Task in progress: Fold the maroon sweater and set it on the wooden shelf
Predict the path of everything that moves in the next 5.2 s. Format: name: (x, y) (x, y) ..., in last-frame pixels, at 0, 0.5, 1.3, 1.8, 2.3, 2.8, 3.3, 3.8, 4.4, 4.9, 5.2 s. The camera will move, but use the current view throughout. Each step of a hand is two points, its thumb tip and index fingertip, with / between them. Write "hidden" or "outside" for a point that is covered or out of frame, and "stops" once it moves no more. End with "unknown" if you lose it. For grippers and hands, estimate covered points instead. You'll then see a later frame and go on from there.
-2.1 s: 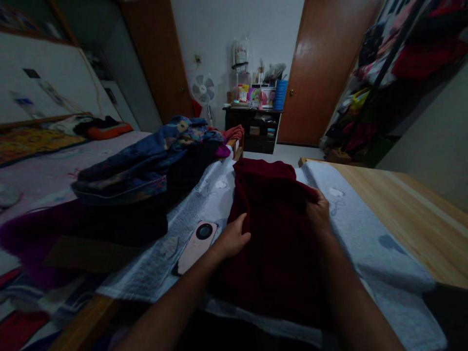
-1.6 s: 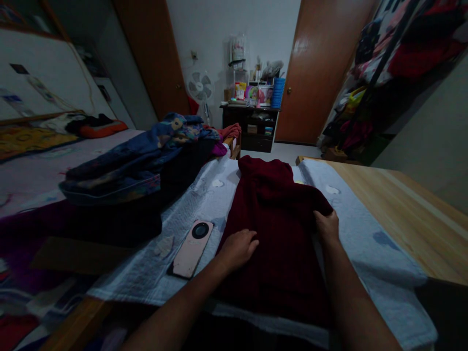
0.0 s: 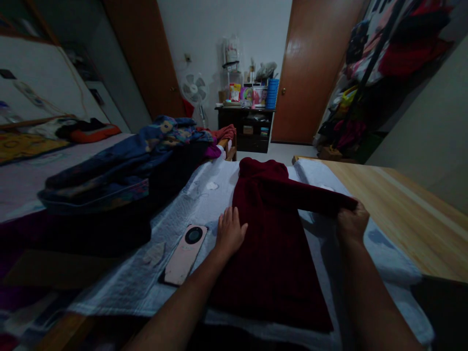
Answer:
maroon sweater: (268, 228) (269, 229) (268, 223) (267, 222) (268, 224) (268, 226) (269, 221) (264, 220) (266, 214) (265, 211) (264, 210)
left hand: (246, 225)/(239, 210) (257, 235)/(249, 217) (257, 242)/(260, 226) (248, 239)/(249, 224) (245, 258)/(245, 237) (252, 239)/(250, 224) (248, 211)/(249, 200) (251, 204)/(250, 196) (244, 181)/(246, 176) (255, 178)/(251, 174) (254, 179)/(251, 174)
right hand: (340, 207)/(339, 198) (337, 214)/(329, 205) (266, 233)/(259, 219) (256, 248)/(258, 227) unknown

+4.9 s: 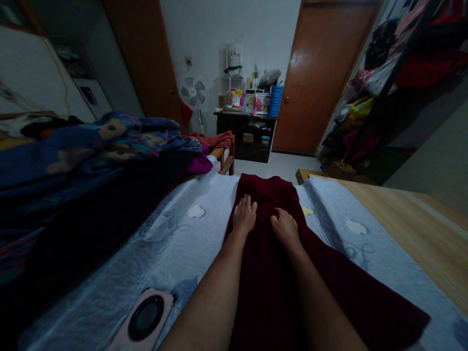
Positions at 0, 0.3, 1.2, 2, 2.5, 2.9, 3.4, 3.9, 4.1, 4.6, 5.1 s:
left hand: (255, 205)/(250, 196) (255, 206)/(250, 197) (254, 207)/(247, 201) (254, 208)/(247, 201) (254, 209)/(245, 202) (254, 209)/(245, 203) (253, 209)/(244, 203) (253, 209)/(245, 203) (253, 209)/(245, 202) (253, 209)/(243, 203) (253, 209)/(241, 203)
right hand: (275, 217)/(273, 210) (259, 184)/(260, 180) (244, 181)/(251, 181) (246, 184)/(245, 184) (241, 187)/(245, 178) (243, 186)/(241, 184) (235, 196)/(239, 188) (237, 192)/(240, 181) (237, 190)/(241, 179) (243, 186)/(243, 178) (241, 192)/(237, 191)

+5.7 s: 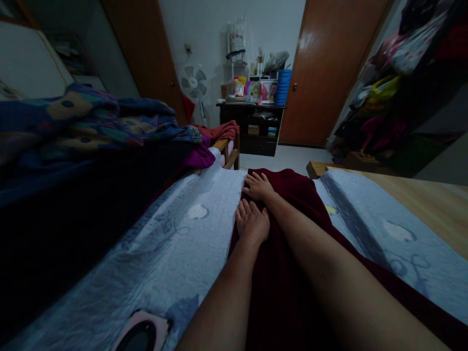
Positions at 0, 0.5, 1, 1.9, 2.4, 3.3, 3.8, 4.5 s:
maroon sweater: (279, 259) (279, 259) (279, 258) (290, 274) (296, 299) (303, 320) (309, 339) outside
left hand: (263, 209)/(250, 202) (264, 209)/(251, 202) (265, 209)/(251, 201) (263, 205)/(256, 198) (268, 212)/(262, 203) (285, 261)/(277, 229) (286, 262)/(276, 230) (273, 237)/(277, 234)
right hand: (243, 189)/(243, 180) (244, 184)/(248, 173) (253, 177)/(258, 169) (316, 210)/(317, 202) outside/(367, 286) outside/(374, 324) outside outside

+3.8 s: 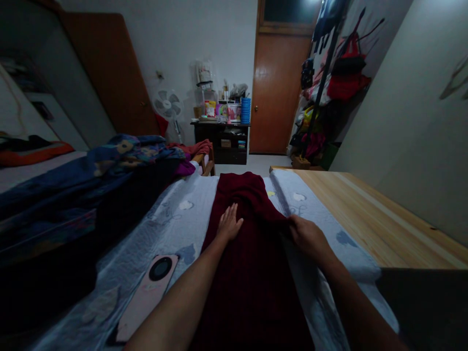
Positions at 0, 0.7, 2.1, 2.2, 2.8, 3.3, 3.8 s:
maroon sweater: (248, 242) (242, 238) (244, 241) (243, 241) (243, 238) (243, 231) (243, 228)
left hand: (241, 219)/(236, 205) (230, 202)/(234, 204) (236, 244)/(235, 223) (232, 252)/(233, 231) (233, 195)/(227, 191) (232, 196)/(231, 197) (228, 195)/(225, 195)
right hand: (290, 225)/(285, 225) (248, 254)/(241, 251) (266, 246)/(266, 232) (263, 255)/(262, 239) (258, 201)/(255, 199) (252, 203)/(251, 207) (254, 203)/(255, 209)

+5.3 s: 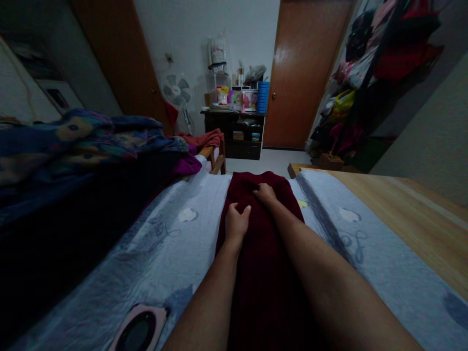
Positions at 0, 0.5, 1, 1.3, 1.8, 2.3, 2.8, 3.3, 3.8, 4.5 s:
maroon sweater: (263, 254) (263, 255) (264, 257) (264, 258) (267, 264) stops
left hand: (248, 207)/(240, 203) (244, 211)/(241, 206) (246, 207)/(239, 203) (255, 213)/(246, 201) (248, 215)/(245, 197) (250, 204)/(240, 198) (251, 212)/(244, 199) (249, 208)/(237, 201) (251, 207)/(242, 198) (246, 229)/(250, 219)
right hand: (254, 191)/(255, 189) (254, 185)/(253, 176) (243, 200)/(242, 193) (245, 198)/(243, 193) (278, 205)/(275, 208) (273, 214)/(264, 215) (278, 221)/(274, 213) (281, 218)/(276, 210) (282, 234)/(278, 213) (267, 242)/(261, 232)

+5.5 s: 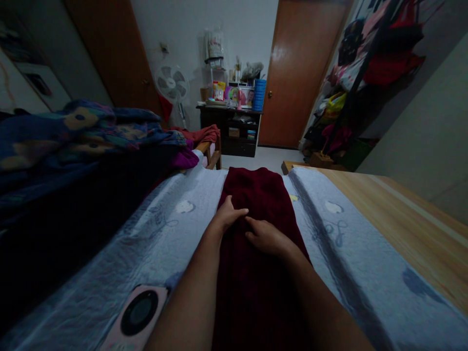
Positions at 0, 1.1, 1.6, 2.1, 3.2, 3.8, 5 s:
left hand: (247, 208)/(238, 197) (259, 211)/(251, 197) (253, 207)/(242, 192) (245, 203)/(242, 195) (236, 206)/(243, 196) (262, 213)/(261, 199) (236, 186)/(237, 192)
right hand: (247, 234)/(243, 218) (268, 206)/(261, 208) (261, 231)/(260, 202) (263, 212)/(259, 206) (270, 220)/(265, 215) (270, 213)/(270, 206) (248, 229)/(249, 207)

